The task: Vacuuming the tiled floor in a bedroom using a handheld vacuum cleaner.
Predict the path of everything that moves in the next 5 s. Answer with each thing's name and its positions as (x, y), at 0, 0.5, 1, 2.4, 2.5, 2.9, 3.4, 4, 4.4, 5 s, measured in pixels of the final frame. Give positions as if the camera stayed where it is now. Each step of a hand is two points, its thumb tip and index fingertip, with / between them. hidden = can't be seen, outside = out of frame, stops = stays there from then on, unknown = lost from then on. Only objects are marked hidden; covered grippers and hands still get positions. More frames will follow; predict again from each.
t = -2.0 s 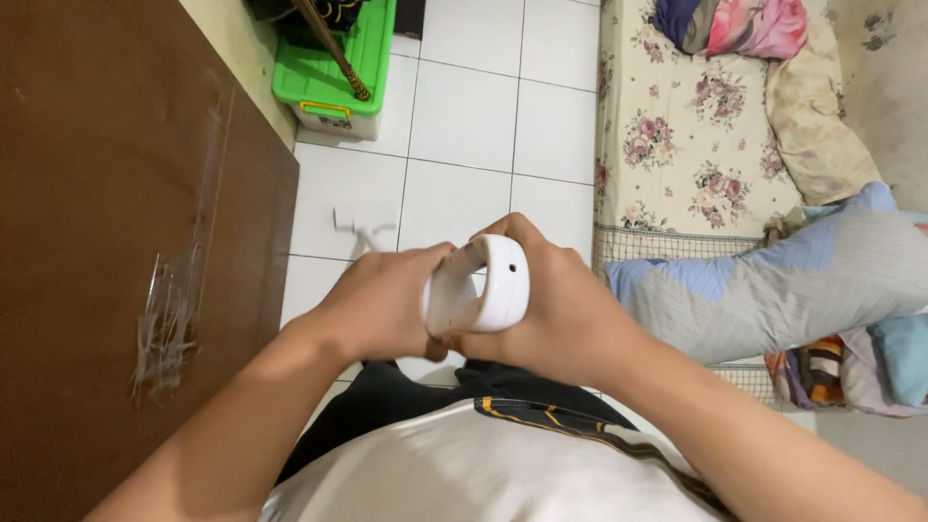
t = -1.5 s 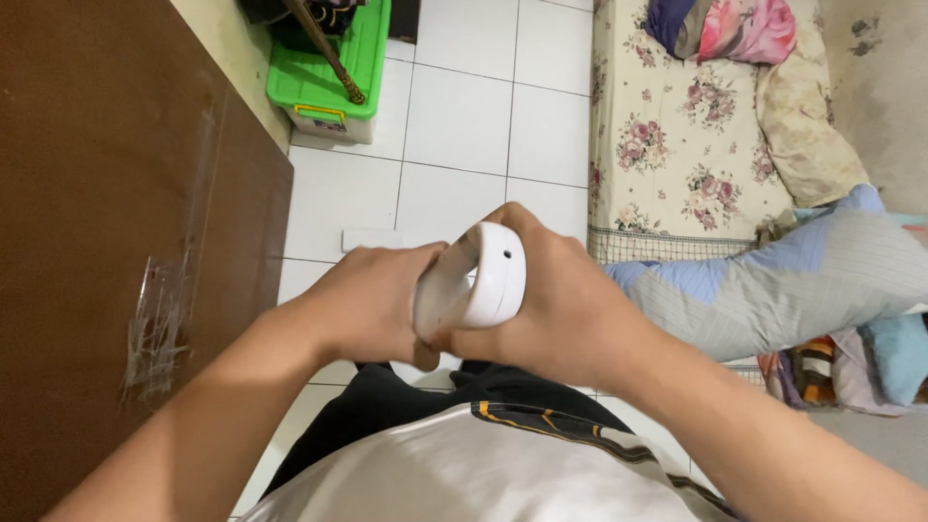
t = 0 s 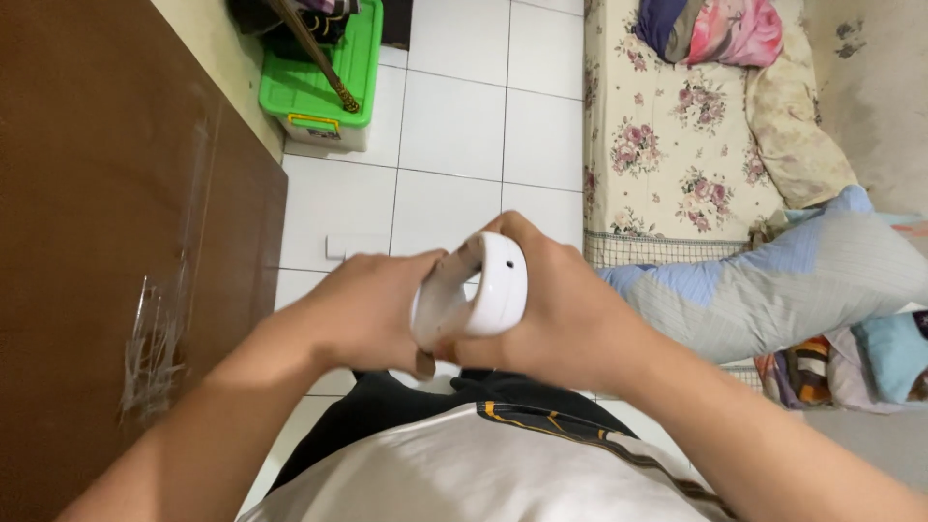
white stick vacuum cleaner: (458, 290) (439, 268) (417, 280) (426, 270) (416, 263) (409, 298) (394, 282) (375, 285) (452, 311) (484, 322)
left hand: (432, 378)/(452, 285) (426, 327)/(437, 256) (428, 335)/(412, 244) (411, 343)/(416, 262) (402, 326)/(407, 254) (394, 382)/(405, 279) (364, 356)/(392, 268) (362, 337)/(372, 271) (450, 381)/(454, 317) (475, 365)/(486, 292)
right hand: (444, 355)/(473, 260) (432, 325)/(454, 240) (414, 341)/(424, 250) (426, 336)/(437, 240) (410, 324)/(427, 236) (397, 364)/(418, 262) (374, 336)/(408, 244) (346, 341)/(377, 251) (430, 290)/(441, 266) (504, 278)/(491, 281)

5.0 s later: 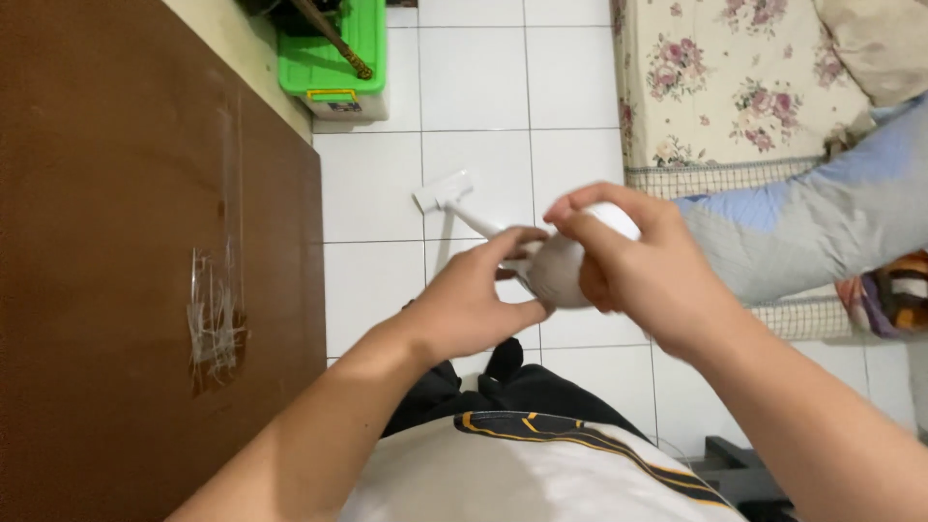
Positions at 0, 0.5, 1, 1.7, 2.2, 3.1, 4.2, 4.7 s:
white stick vacuum cleaner: (551, 267) (529, 243) (533, 255) (542, 256) (589, 292) (570, 281) (604, 349) (585, 328)
left hand: (548, 312)/(549, 236) (541, 309)/(531, 228) (528, 297)/(527, 247) (537, 290)/(544, 243) (573, 297)/(588, 260) (586, 341)/(575, 278) (582, 395)/(597, 315) (568, 374)/(596, 308)
right hand: (567, 217)/(553, 222) (544, 225)/(539, 233) (550, 236)/(542, 243) (556, 234)/(547, 240) (597, 249)/(581, 257) (584, 263)/(570, 265) (627, 314)/(604, 310) (611, 291)/(594, 289)

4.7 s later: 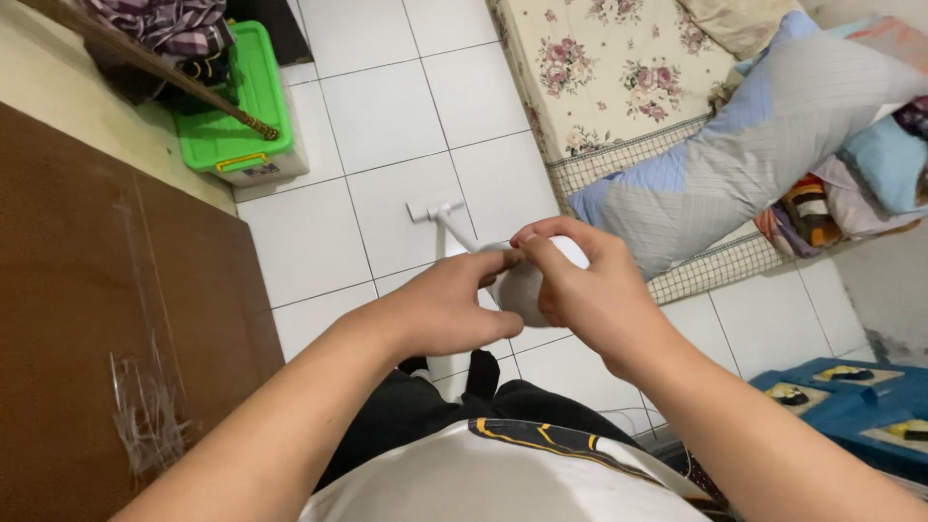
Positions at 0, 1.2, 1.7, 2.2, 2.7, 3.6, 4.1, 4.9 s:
white stick vacuum cleaner: (519, 283) (500, 277) (513, 263) (568, 257) (627, 243) (696, 262) (676, 247) (666, 170)
left hand: (513, 327)/(530, 266) (491, 328)/(510, 257) (500, 315)/(528, 251) (552, 297)/(569, 258) (625, 291)/(618, 248) (716, 318)/(684, 264) (692, 295)/(676, 207) (653, 179)/(650, 144)
right hand: (528, 240)/(518, 245) (519, 243)/(511, 252) (528, 236)/(523, 243) (579, 199)/(564, 208) (646, 193)/(629, 208) (720, 207)/(690, 224) (704, 193)/(679, 214) (697, 98)/(674, 125)

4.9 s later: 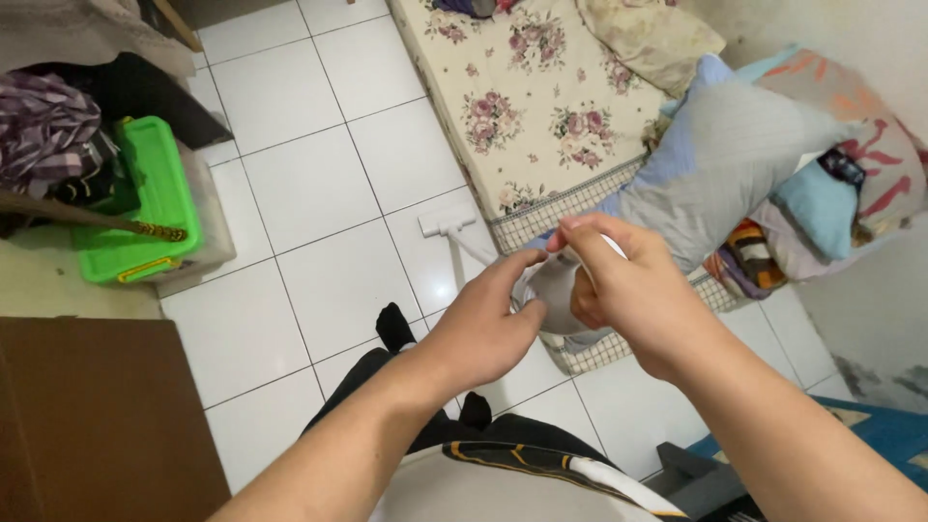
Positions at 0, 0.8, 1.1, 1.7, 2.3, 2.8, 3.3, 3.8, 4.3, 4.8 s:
white stick vacuum cleaner: (554, 293) (510, 133) (498, 109) (489, 44) (478, 39) (457, 31) (456, 27) (460, 22) (471, 33) (475, 44)
left hand: (539, 305)/(542, 254) (489, 88)/(508, 98) (487, 77)/(497, 71) (519, 54)/(486, 22) (508, 58)/(473, 31) (486, 54)/(457, 28) (473, 42)/(447, 19) (477, 43)/(438, 14) (485, 55)/(458, 25) (486, 61)/(461, 29)
right hand: (572, 225)/(556, 247) (515, 19)/(490, 61) outside/(459, 33) outside/(494, 18) outside/(480, 20) outside/(465, 11) outside/(452, 4) outside outside/(453, 12) (451, 3)/(462, 27)

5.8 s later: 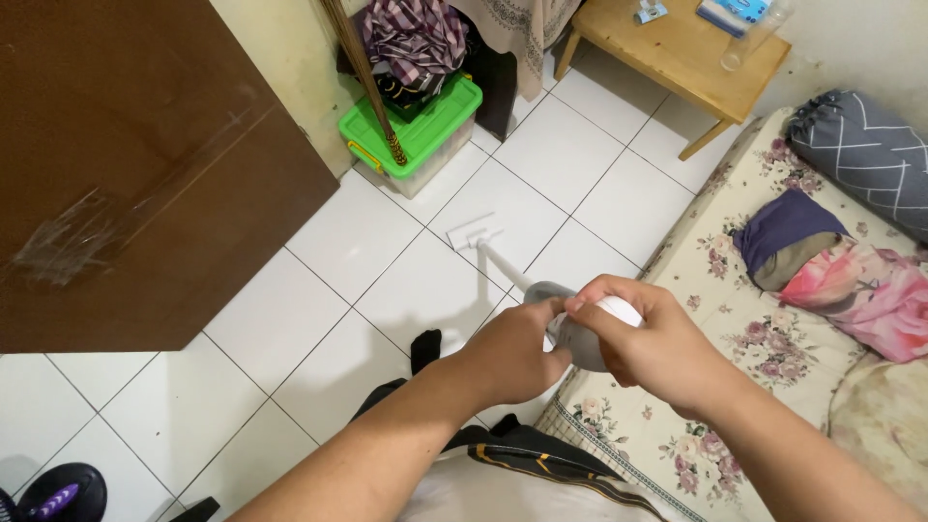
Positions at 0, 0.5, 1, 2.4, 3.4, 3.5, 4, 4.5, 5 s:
left hand: (565, 357)/(571, 311) (569, 354)/(572, 302) (571, 329)/(589, 298) (579, 320)/(593, 314) (579, 318)/(585, 313) (574, 302)/(584, 294) (571, 306)/(584, 290) (571, 318)/(587, 292) (564, 336)/(572, 303)
right hand: (570, 303)/(575, 325) (590, 288)/(588, 306) (584, 291)/(583, 313) (593, 277)/(584, 301) (590, 280)/(578, 305) (591, 270)/(579, 296) (601, 274)/(590, 299) (606, 274)/(594, 299) (572, 276)/(565, 299)

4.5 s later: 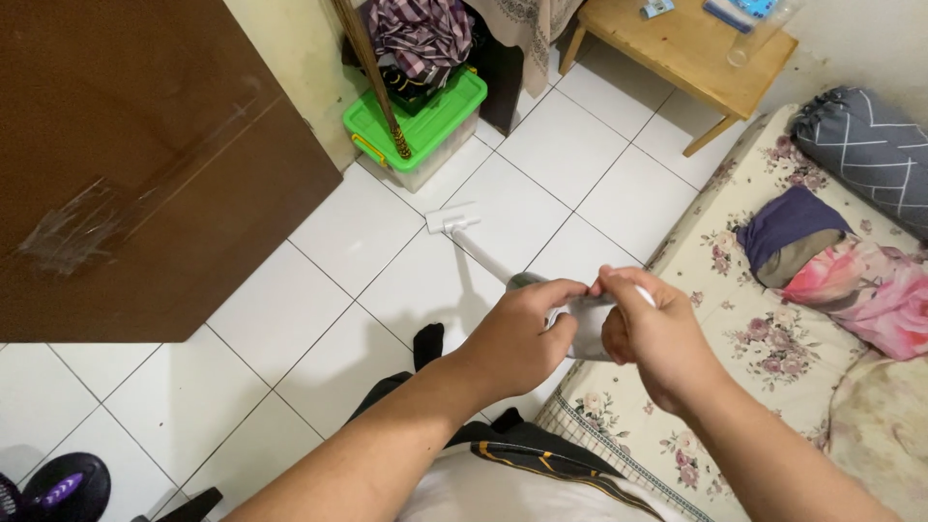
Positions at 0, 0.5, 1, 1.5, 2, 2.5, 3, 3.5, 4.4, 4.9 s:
white stick vacuum cleaner: (583, 319) (566, 319) (565, 324) (575, 336) (577, 337) (569, 348) (567, 346) (558, 341) (570, 353) (572, 358)
left hand: (572, 317)/(588, 292) (565, 336)/(573, 303) (557, 316)/(573, 305) (567, 287)/(591, 304) (580, 268)/(593, 297) (591, 263)/(591, 306) (595, 290)/(598, 305) (584, 281)/(574, 282) (610, 287)/(598, 316) (613, 291)/(613, 328)
right hand: (608, 275)/(596, 299) (574, 276)/(566, 299) (569, 274)/(562, 299) (596, 267)/(585, 306) (614, 247)/(580, 301) (592, 268)/(578, 323) (590, 273)/(573, 308) (582, 280)/(558, 293) (599, 279)/(571, 285) (600, 274)/(573, 280)

